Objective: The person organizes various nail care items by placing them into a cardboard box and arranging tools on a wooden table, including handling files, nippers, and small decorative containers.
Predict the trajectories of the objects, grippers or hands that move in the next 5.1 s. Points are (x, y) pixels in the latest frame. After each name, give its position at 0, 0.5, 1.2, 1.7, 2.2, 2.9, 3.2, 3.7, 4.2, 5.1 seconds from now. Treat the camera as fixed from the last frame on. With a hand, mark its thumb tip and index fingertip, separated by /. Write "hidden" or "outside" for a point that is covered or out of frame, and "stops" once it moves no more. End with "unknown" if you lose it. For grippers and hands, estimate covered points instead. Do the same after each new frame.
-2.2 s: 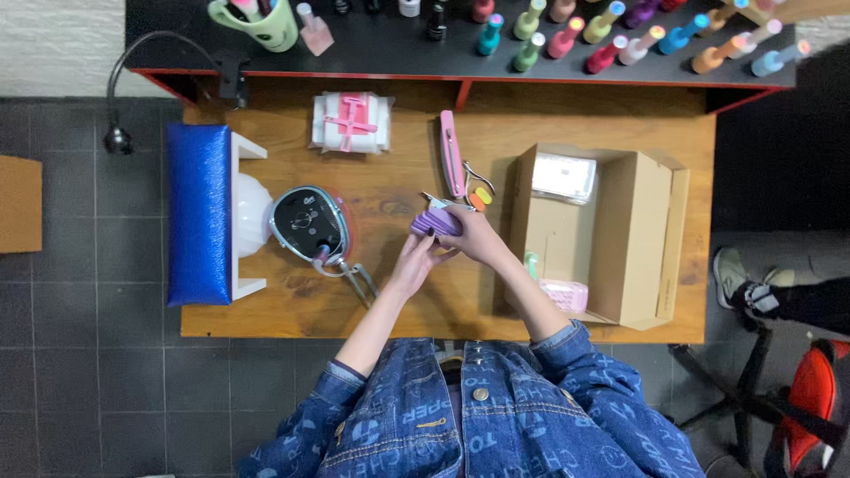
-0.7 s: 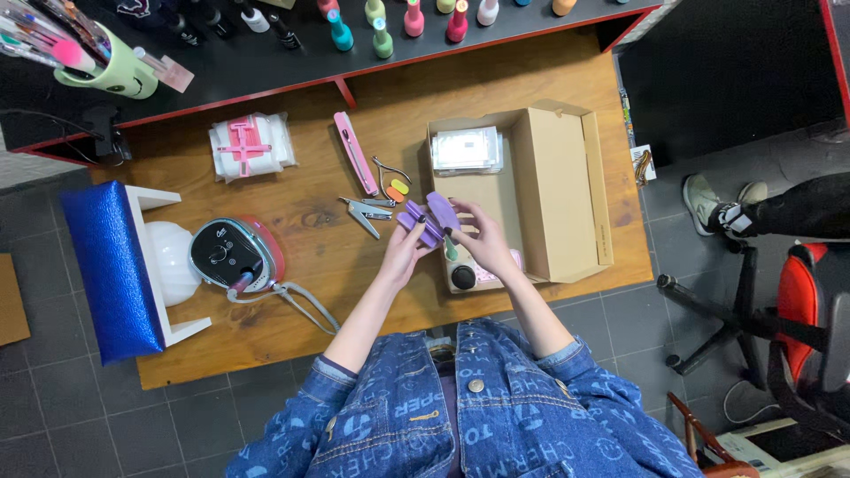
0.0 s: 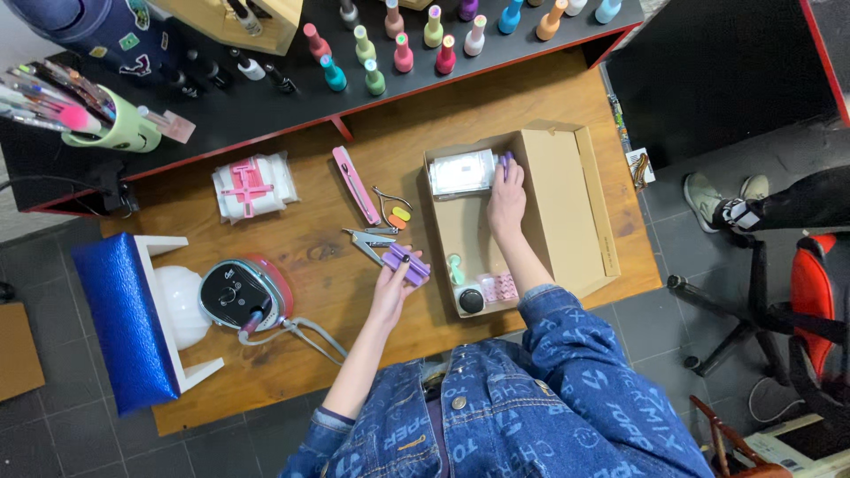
purple nail buffer stack: (406, 264) (406, 261) (409, 256) (432, 235) (438, 240) (501, 176) (502, 161) (498, 167) stops
left hand: (408, 259)/(409, 248) (408, 257)/(409, 246) (409, 252)/(412, 240) (434, 231)/(437, 219) (446, 234)/(446, 225) (417, 255)/(417, 238) (397, 262)/(401, 248) (393, 266)/(396, 254) (390, 277)/(391, 266) (365, 294)/(365, 285)
right hand: (502, 182)/(501, 168) (503, 184)/(503, 169) (484, 205)/(482, 190) (449, 247)/(451, 234) (450, 258)/(459, 237) (496, 198)/(513, 190) (496, 183)/(514, 174) (495, 193)/(513, 174) (463, 203)/(461, 187) (389, 221)/(387, 211)

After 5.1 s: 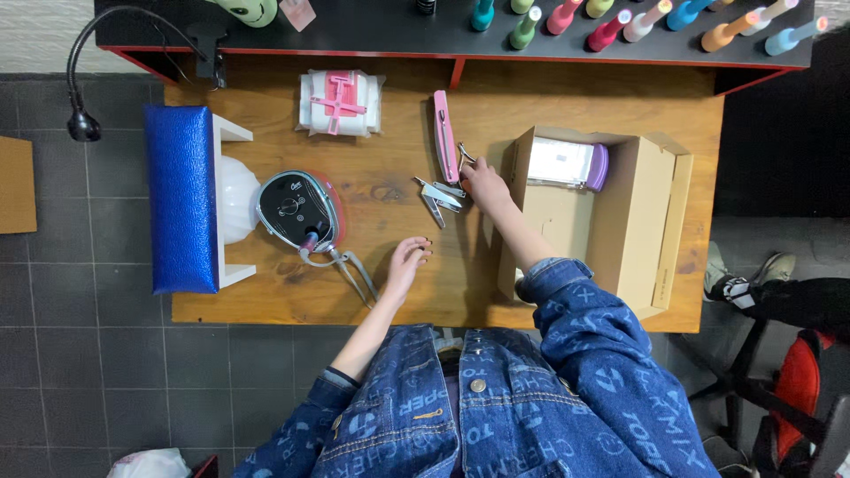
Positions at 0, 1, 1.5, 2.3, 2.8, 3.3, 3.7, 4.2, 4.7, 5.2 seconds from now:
orange mini buffer: hidden (546, 206) (601, 163) (594, 157) stops
yellow mini buffer: hidden (542, 204) (571, 182) (611, 151) stops
thin metal cuticle pusher: (444, 139) (444, 139) (444, 139) (444, 139) (444, 139) (444, 139) (439, 128) (432, 135) (426, 144) (420, 154)
left hand: (422, 250)/(424, 240) (518, 226)/(518, 206) (489, 236)/(495, 217) (471, 247)/(477, 232) (453, 247)/(457, 235) (416, 256)/(418, 244) (394, 248)/(396, 236) (393, 239)/(394, 226) (393, 240)/(394, 229) (397, 223)/(399, 211)
right hand: (464, 184)/(466, 174) (543, 221)/(559, 192) (608, 175)/(620, 154) (587, 187)/(606, 163) (497, 200)/(497, 182) (436, 162)/(464, 131) (440, 159)/(450, 146) (451, 160)/(453, 152) (437, 168)/(450, 152) (436, 170)/(448, 154)

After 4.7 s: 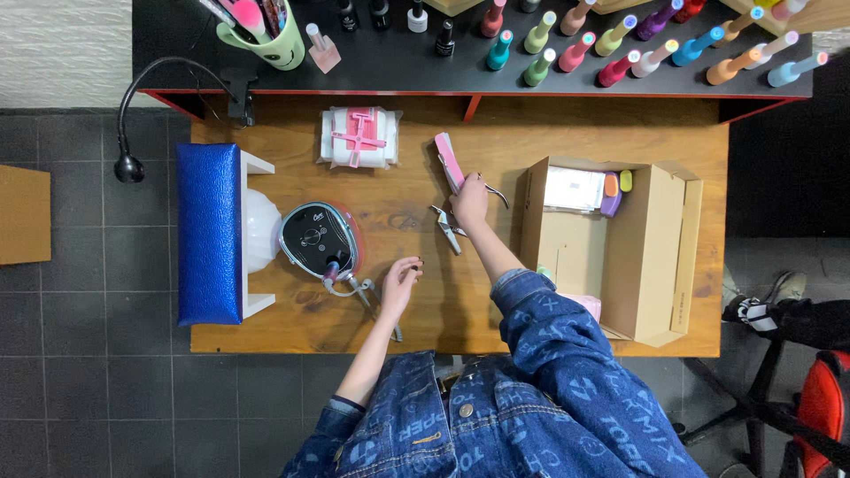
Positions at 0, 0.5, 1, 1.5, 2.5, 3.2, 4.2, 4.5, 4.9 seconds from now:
stack of pink nail files: (452, 165) (453, 167) (436, 193) (451, 237) (490, 264) (508, 266) (629, 266) (634, 274) (640, 274)
thin metal cuticle pusher: (446, 176) (441, 186) (435, 197) (456, 245) (569, 237) (542, 246) hidden hidden hidden
left hand: (415, 269)/(417, 258) (420, 253)/(421, 241) (415, 201)/(430, 196) (426, 219)/(454, 221) (464, 239)/(486, 244) (479, 243)/(503, 247) (610, 248)/(618, 247) (636, 259)/(602, 235) (637, 253)/(607, 233)
right hand: (456, 198)/(469, 183) (456, 201)/(467, 184) (445, 231)/(450, 210) (467, 261)/(475, 238) (573, 263)/(571, 252) (540, 267)/(544, 262) (593, 308)/(602, 290) (607, 309)/(620, 292) (624, 306)/(642, 286)

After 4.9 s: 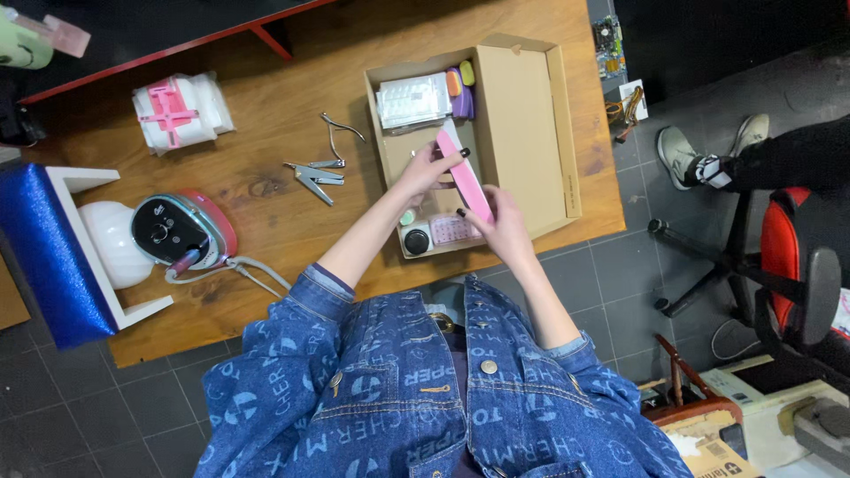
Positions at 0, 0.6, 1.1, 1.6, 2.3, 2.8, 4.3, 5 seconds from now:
stack of pink nail files: (464, 177) (478, 174) (477, 181) (481, 179) (483, 178) (471, 167) stops
V-shaped metal nail tool: (311, 177) (311, 177) (311, 177) (311, 177) (311, 177) (311, 177) (293, 202) (416, 170)
left hand: (466, 154)/(448, 141) (486, 146)/(473, 137) (486, 153)/(470, 145) (491, 148)/(466, 133) (479, 160)/(462, 146) (357, 197)/(363, 188) (293, 215)/(287, 195) (334, 208)/(337, 190)
right hand: (462, 214)/(480, 188) (514, 198)/(524, 176) (515, 198)/(524, 175) (509, 203)/(516, 180) (500, 207)/(506, 184) (392, 207)/(382, 188) (289, 206)/(298, 183) (422, 164)/(423, 149)

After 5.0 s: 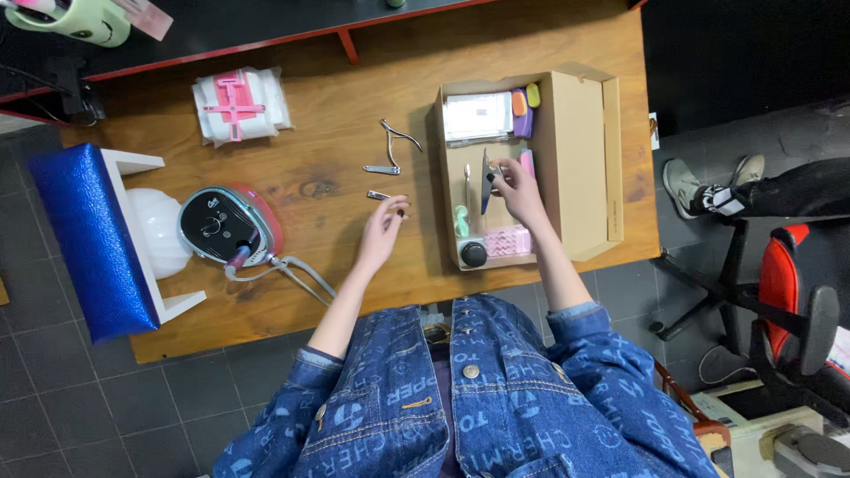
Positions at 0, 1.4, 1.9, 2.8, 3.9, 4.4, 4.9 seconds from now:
metal cuticle nipper: (396, 137) (395, 135) (399, 140) (462, 145) (462, 161) stops
V-shaped metal nail tool: (486, 182) hidden hidden (486, 203) stops
small silver nail clipper: (379, 197) (386, 198) (380, 195) (367, 177) hidden hidden hidden
left hand: (400, 213)/(404, 195) (381, 204)/(381, 188) (374, 200)/(373, 197) (378, 180)/(367, 180) (377, 180)/(372, 173) stops
right hand: (492, 177)/(492, 163) (416, 143)/(409, 138) (417, 134)/(414, 134) (485, 155)/(475, 144) (485, 158)/(478, 160) (481, 162)/(476, 160) (477, 166)/(471, 157)

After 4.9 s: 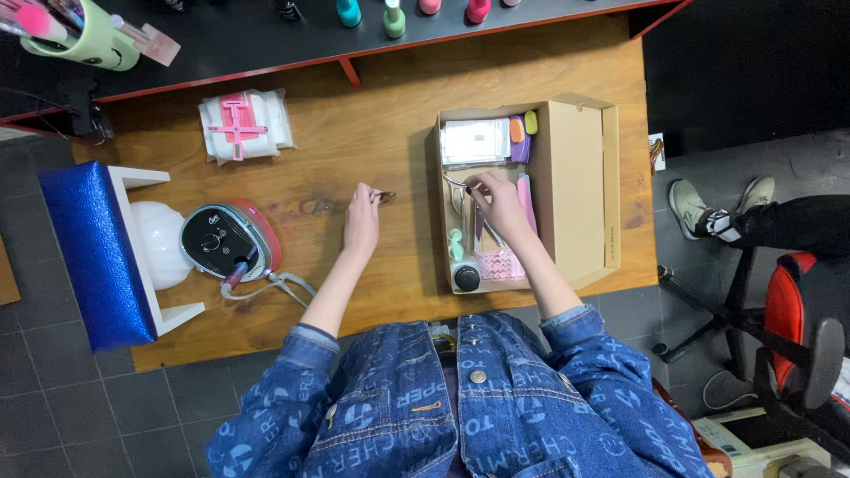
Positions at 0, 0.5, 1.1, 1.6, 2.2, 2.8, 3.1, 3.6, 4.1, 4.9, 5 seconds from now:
silver nail clipper: (384, 195) (433, 203) (454, 222) (470, 176) stops
small silver nail clipper: hidden (398, 207) (426, 222) (418, 240) (430, 223) (466, 207) (451, 209) (448, 201) hidden hidden hidden
left hand: (377, 198)/(373, 196) (417, 204)/(405, 206) (449, 223)/(428, 224) (409, 223)/(415, 227) (430, 228)/(433, 214) (441, 229)/(442, 213) (413, 248)/(417, 240) (387, 260)/(390, 248) (358, 284)/(359, 276) (295, 297)/(297, 279) (257, 289)/(257, 269)
right hand: (473, 193)/(466, 184) (438, 215)/(432, 200) (456, 233)/(455, 219) (483, 184)/(479, 176) (478, 205)/(469, 190) (476, 207)/(478, 201) (455, 204)/(455, 202) (448, 199)/(444, 196) (446, 226)/(437, 221) (281, 176)/(274, 165) (266, 166)/(260, 150)

